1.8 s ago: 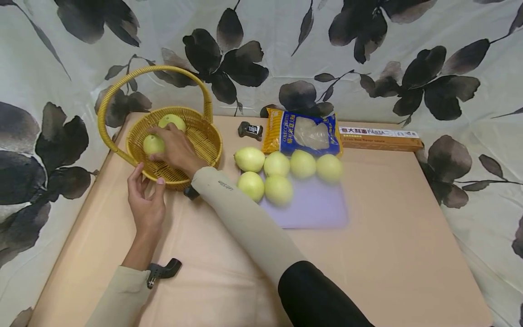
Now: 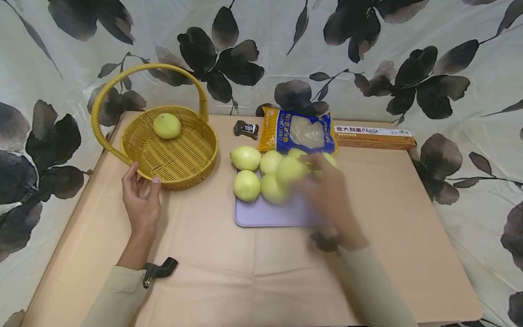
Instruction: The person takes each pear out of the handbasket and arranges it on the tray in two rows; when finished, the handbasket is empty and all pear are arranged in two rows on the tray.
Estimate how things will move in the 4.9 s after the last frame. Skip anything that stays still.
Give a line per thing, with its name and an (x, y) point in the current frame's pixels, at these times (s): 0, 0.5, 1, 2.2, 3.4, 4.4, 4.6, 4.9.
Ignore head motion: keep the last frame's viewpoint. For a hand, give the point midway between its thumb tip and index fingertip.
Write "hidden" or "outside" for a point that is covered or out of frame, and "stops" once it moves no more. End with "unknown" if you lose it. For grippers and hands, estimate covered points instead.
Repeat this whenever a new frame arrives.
yellow-green pear: (292, 173) (303, 186) stops
yellow-green pear: (167, 125) (167, 125) (167, 125) (167, 125) (163, 134) (165, 153) stops
right hand: (293, 170) (304, 186) (294, 171) (159, 132) (153, 132) (157, 152) (154, 153) (153, 151)

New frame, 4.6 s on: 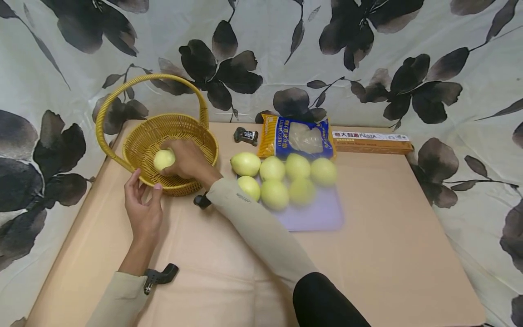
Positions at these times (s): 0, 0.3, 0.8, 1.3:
yellow-green pear: (166, 161) (164, 158) (192, 158) (248, 168)
right hand: (156, 160) (155, 157) (184, 157) (244, 168)

